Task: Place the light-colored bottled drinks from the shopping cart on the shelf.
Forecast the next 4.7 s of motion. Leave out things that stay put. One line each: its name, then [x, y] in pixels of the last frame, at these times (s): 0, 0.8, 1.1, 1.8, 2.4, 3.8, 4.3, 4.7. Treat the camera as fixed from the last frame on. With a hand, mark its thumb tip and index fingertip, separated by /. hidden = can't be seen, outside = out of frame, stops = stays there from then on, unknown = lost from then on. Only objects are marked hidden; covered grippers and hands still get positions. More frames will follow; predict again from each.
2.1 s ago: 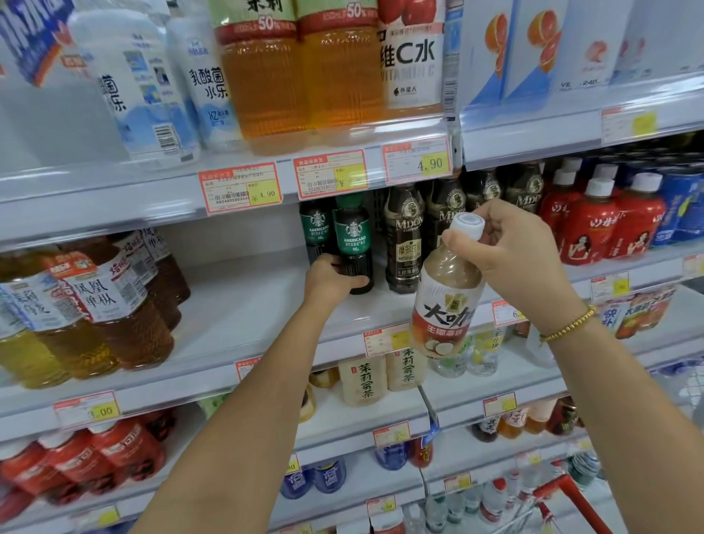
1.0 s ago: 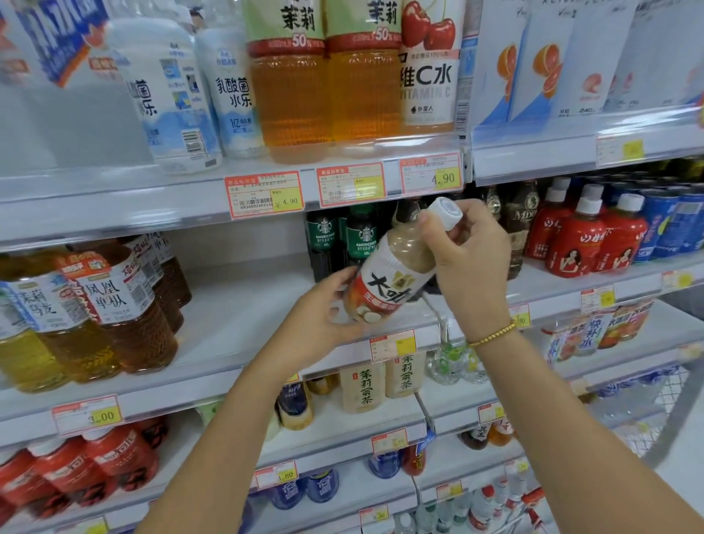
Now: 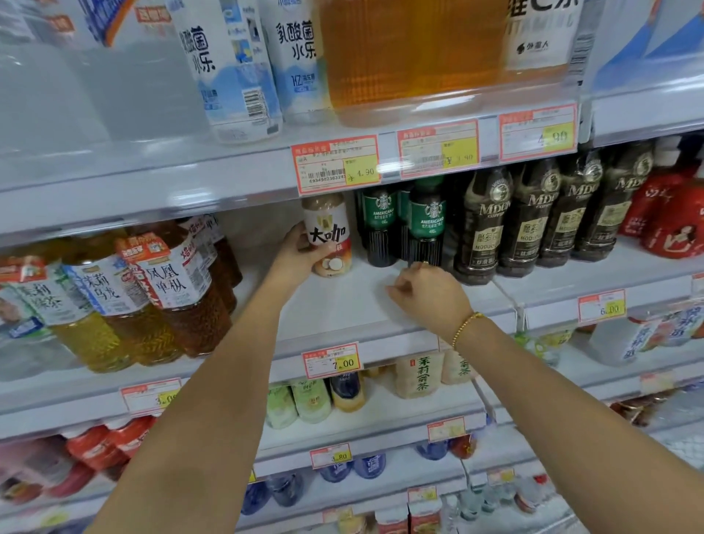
light-colored coconut latte bottle: [327, 229] [337, 209] stops
light-colored coconut latte bottle: hidden hidden outside outside outside [267, 286] [269, 275] [274, 264]
light-colored coconut latte bottle: hidden hidden outside outside outside [334, 269] [326, 267] [327, 251]
left hand: [333, 249]/[317, 228] [340, 218]/[328, 215] [408, 316]/[402, 344] outside outside [266, 227]/[272, 218] [300, 304]/[254, 286] [300, 293]/[258, 283]
right hand: [391, 283]/[401, 288] [394, 279]/[403, 289] [471, 356]/[485, 373] outside outside [336, 220]/[338, 198] [333, 301]/[335, 237] [319, 295]/[344, 258]

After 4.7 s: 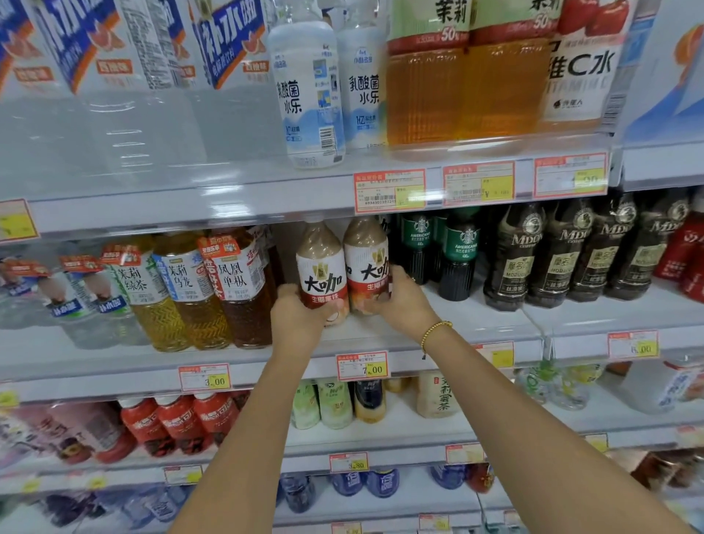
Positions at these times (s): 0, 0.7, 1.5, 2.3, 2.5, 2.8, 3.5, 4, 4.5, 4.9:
light-colored coconut latte bottle: [321, 271] [312, 243] [310, 237] stops
light-colored coconut latte bottle: [366, 264] [348, 241] stops
light-colored coconut latte bottle: outside outside outside outside outside outside outside [474, 511] [359, 293] [334, 290]
light-colored coconut latte bottle: outside outside outside outside outside outside outside [612, 479] [468, 284] [418, 277]
left hand: [339, 300]/[302, 288] [323, 257]/[301, 253] [324, 248]/[299, 250] [459, 462]/[458, 480] outside outside outside [511, 514]/[502, 489] [379, 282]/[359, 249] [335, 242]/[330, 229]
right hand: [355, 304]/[380, 273] [346, 265]/[364, 261] [358, 251]/[364, 255] [510, 470]/[521, 470] outside outside outside [638, 467]/[660, 457] [473, 270]/[487, 242] [419, 237]/[420, 218]

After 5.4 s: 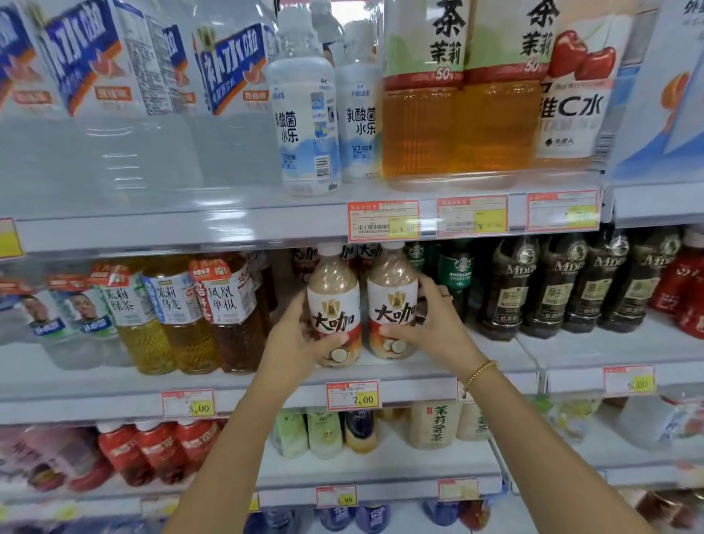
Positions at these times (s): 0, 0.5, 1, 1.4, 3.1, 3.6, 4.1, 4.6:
light-colored coconut latte bottle: [333, 306] [328, 288] [331, 272] [331, 269] hidden hidden [336, 271] [336, 271]
light-colored coconut latte bottle: [392, 302] [375, 286] [372, 271] [370, 267] hidden hidden [373, 269] [373, 269]
light-colored coconut latte bottle: hidden hidden hidden hidden outside outside [374, 318] [322, 310]
light-colored coconut latte bottle: hidden hidden hidden hidden outside outside [502, 314] [391, 304]
left hand: [346, 337]/[323, 292] [340, 315]/[319, 300] [344, 293]/[326, 286] [345, 285]/[324, 279] outside outside [372, 317]/[368, 281] [312, 271]/[310, 249]
right hand: [379, 330]/[400, 274] [368, 313]/[389, 293] [367, 287]/[384, 287] [370, 279]/[374, 284] outside outside [513, 308]/[525, 282] [394, 264]/[396, 239]

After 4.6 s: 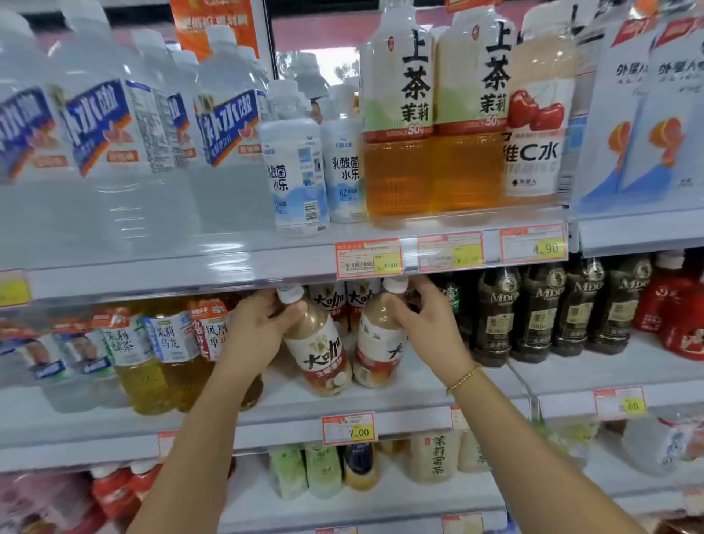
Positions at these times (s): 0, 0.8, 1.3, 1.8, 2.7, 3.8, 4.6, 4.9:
light-colored coconut latte bottle: [316, 342] [298, 322] [291, 305] [296, 303] [293, 317] [289, 311] hidden hidden
light-colored coconut latte bottle: [381, 335] [368, 328] [368, 327] [364, 325] [369, 300] stops
left hand: [305, 306]/[303, 285] [322, 340]/[291, 337] [308, 316]/[288, 313] [310, 319]/[296, 320] [311, 338]/[276, 335] [297, 346]/[274, 336] outside outside
right hand: [382, 297]/[383, 272] [358, 362]/[375, 319] [359, 361]/[377, 321] [358, 363]/[373, 336] [369, 329]/[376, 326] [321, 351]/[314, 328] outside outside

